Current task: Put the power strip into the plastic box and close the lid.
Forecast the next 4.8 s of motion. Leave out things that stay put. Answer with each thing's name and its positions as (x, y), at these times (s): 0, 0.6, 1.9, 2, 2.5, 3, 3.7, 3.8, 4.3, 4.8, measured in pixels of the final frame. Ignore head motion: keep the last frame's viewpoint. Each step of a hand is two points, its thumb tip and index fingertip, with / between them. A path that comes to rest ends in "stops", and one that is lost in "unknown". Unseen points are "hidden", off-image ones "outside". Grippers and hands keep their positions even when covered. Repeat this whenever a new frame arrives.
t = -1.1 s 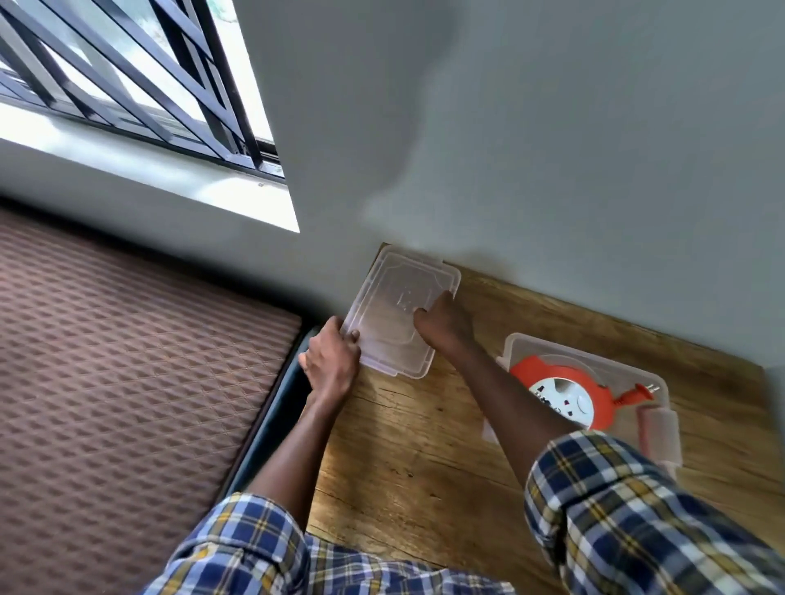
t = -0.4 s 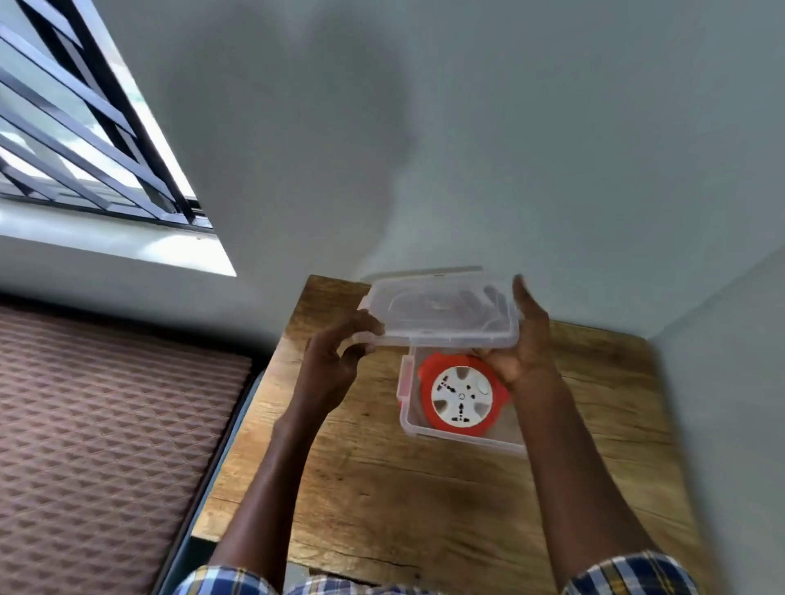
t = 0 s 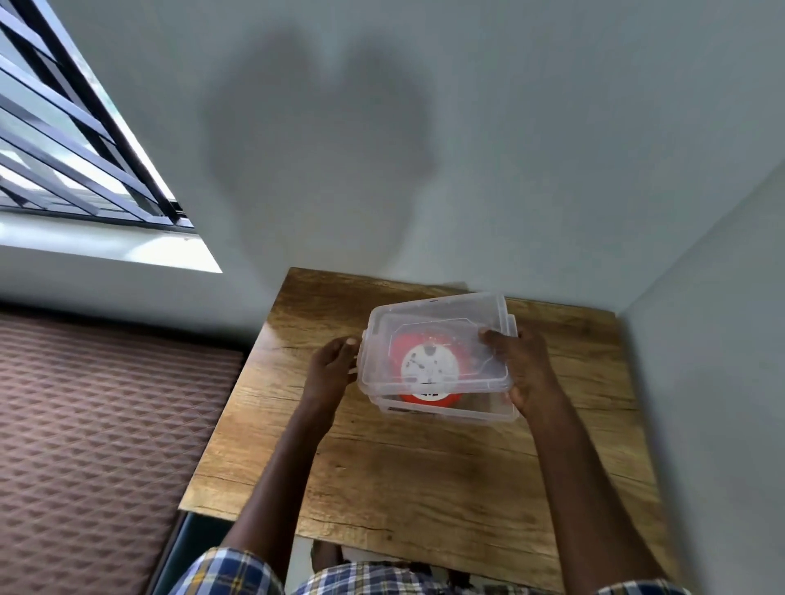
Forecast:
clear plastic lid: (435, 346) (441, 362) (442, 362) (445, 363) (445, 368) (440, 370) (433, 364) stops
round red and white power strip: (429, 371) (429, 371) (434, 371) (435, 375) (436, 374) (432, 374) (417, 371) (414, 370) (414, 367) (419, 365)
left hand: (353, 340)/(368, 343) (369, 361)/(375, 357) (445, 333)/(450, 299) (486, 359)/(498, 315) (488, 377)/(530, 344) (493, 381)/(520, 349) (400, 325)/(362, 296) (377, 339)/(334, 327) (374, 341)/(363, 362) (376, 342)/(354, 353)
right hand: (475, 330)/(486, 327) (488, 357)/(520, 331) (503, 346)/(514, 329) (520, 351)/(524, 345) (511, 379)/(523, 376) (509, 384)/(525, 383) (436, 347)/(442, 324) (408, 335)/(407, 319) (352, 324)/(353, 325) (365, 322)/(352, 332)

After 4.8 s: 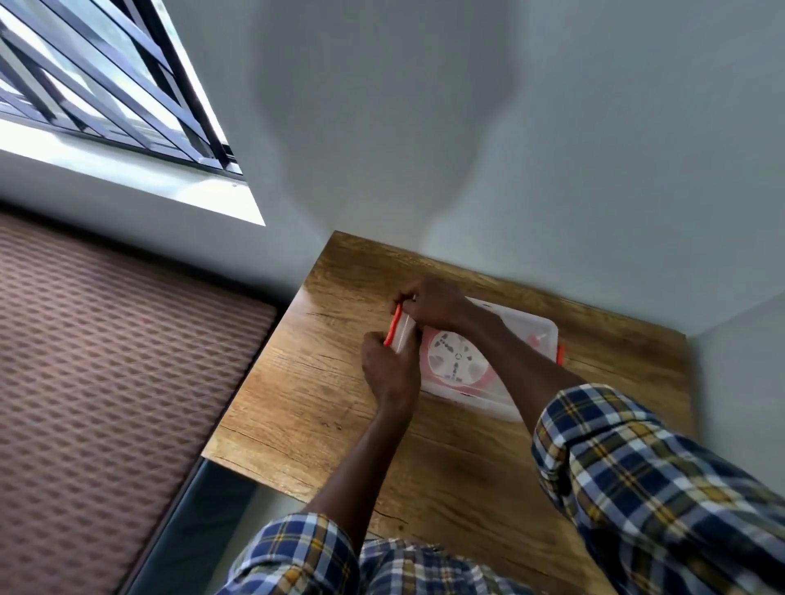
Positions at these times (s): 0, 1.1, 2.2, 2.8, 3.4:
clear plastic lid: (476, 355) (479, 352) (395, 303) (355, 264) (345, 265)
clear plastic box with red latches: (475, 361) (478, 358) (394, 309) (355, 270) (344, 273)
round red and white power strip: (457, 358) (455, 357) (384, 314) (351, 275) (339, 281)
left hand: (417, 328)/(391, 334) (400, 323)/(397, 320) (365, 281)/(369, 269) (317, 254)/(321, 238) (349, 224)/(340, 202)
right hand: (407, 304)/(392, 312) (428, 306)/(421, 297) (417, 306)/(454, 276) (384, 260)/(407, 231) (427, 256)/(444, 230)

